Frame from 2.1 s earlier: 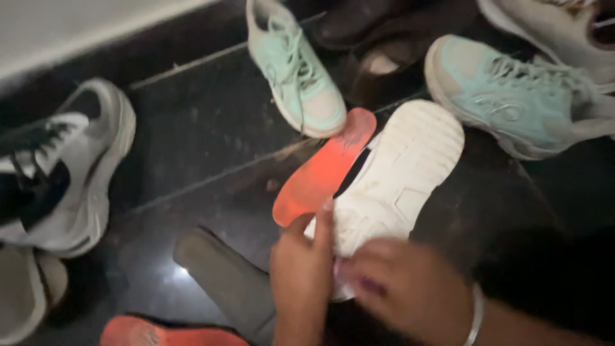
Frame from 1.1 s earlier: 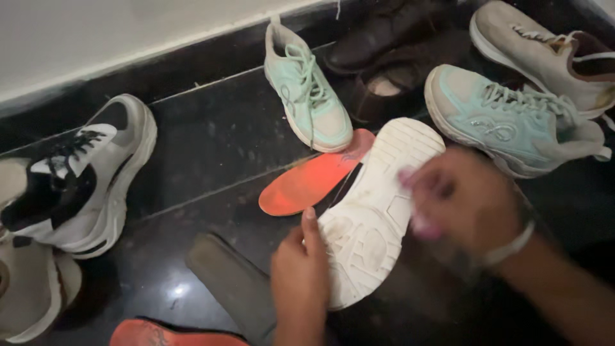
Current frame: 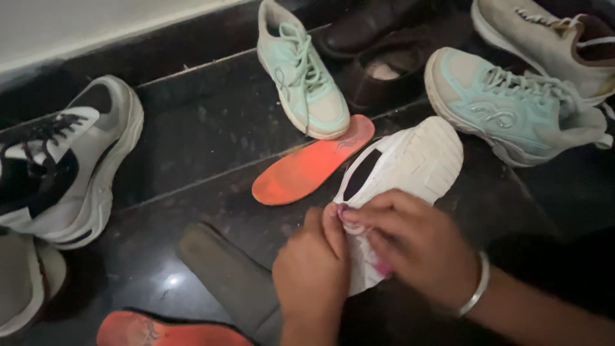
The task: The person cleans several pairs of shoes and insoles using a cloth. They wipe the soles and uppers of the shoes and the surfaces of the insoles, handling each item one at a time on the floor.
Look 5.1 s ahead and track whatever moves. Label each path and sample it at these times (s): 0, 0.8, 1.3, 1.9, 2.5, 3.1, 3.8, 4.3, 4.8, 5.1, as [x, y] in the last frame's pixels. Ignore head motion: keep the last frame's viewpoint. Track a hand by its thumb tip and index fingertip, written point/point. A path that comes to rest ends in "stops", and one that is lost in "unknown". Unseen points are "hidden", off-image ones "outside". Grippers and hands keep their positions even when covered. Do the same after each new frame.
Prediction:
white and black sneaker: [392, 190] [385, 192] [384, 190] [383, 197] [363, 178] [364, 176] [375, 199] [379, 198] [379, 188] [379, 198]
pink and purple cloth: [365, 238] [392, 202] [381, 204] [414, 138] [382, 174] [349, 262] [377, 187] [398, 156] [354, 237] [412, 138]
left hand: [332, 209]/[326, 225] [317, 201]/[325, 224] [309, 197]/[325, 222] [314, 197]/[327, 220] [299, 189]/[320, 213] [297, 189]/[315, 210] [307, 197]/[316, 214] [313, 200]/[319, 207] [310, 198]/[320, 213] [315, 201]/[323, 215]
right hand: [373, 228]/[351, 208] [410, 211]/[387, 199] [397, 214]/[378, 203] [430, 139]/[411, 140] [403, 179]/[381, 181] [370, 267]/[350, 261] [388, 190]/[376, 179] [409, 160]/[398, 149] [375, 239]/[358, 232] [424, 145]/[408, 139]

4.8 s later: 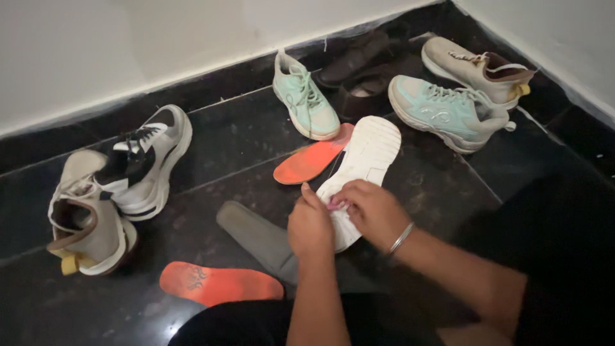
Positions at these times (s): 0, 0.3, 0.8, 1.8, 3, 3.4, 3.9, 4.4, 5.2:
white and black sneaker: [356, 179] [355, 185] [357, 177] [370, 173] [361, 189] [354, 181] [351, 184] [354, 176] [356, 174]
pink and purple cloth: [337, 206] [374, 143] [338, 211] [412, 164] [399, 165] [366, 203] [381, 169] [365, 203] [366, 201]
left hand: [307, 186]/[316, 203] [310, 187]/[318, 204] [308, 186]/[317, 205] [351, 212]/[332, 185] [350, 213]/[327, 196] [340, 207]/[321, 194] [344, 210]/[329, 194] [348, 203]/[323, 188] [346, 187]/[324, 185]
right hand: [352, 207]/[339, 201] [383, 148]/[371, 144] [347, 211]/[337, 208] [412, 154]/[407, 144] [396, 170]/[394, 159] [369, 213]/[365, 199] [380, 170]/[380, 159] [373, 206]/[370, 198] [368, 203]/[368, 196]

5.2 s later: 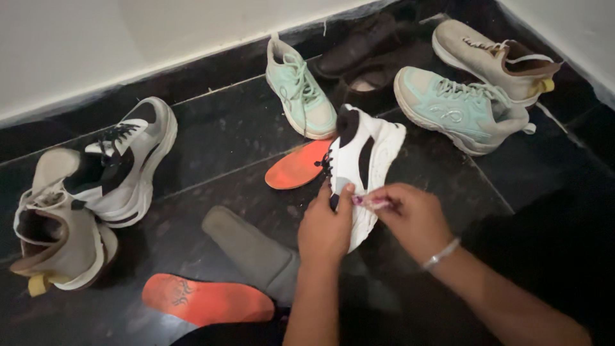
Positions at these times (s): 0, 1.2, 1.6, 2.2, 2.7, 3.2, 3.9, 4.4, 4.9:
white and black sneaker: [361, 171] [347, 172] [349, 171] [344, 172] [346, 174] [345, 177] [347, 169] stops
pink and purple cloth: [371, 202] [360, 161] [370, 201] [370, 178] [349, 106] [349, 155] [340, 177] [351, 137] [352, 176]
left hand: [350, 187]/[326, 181] [341, 185]/[327, 185] stops
right hand: [374, 203]/[374, 196] [366, 161]/[364, 153] [377, 192]/[372, 176] [379, 203]/[372, 180] [381, 101]/[368, 87] [401, 136]/[401, 124] [357, 195]/[352, 177] [364, 129]/[357, 124] [366, 181]/[364, 167]

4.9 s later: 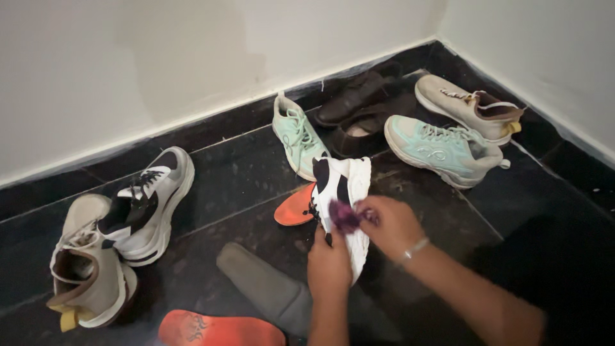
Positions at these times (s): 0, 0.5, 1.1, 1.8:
pink and purple cloth: [348, 216] [343, 178] [353, 218] [351, 206]
right hand: [361, 221]/[358, 208] [356, 177]/[352, 170] [370, 214]/[365, 205] [368, 208]/[356, 199]

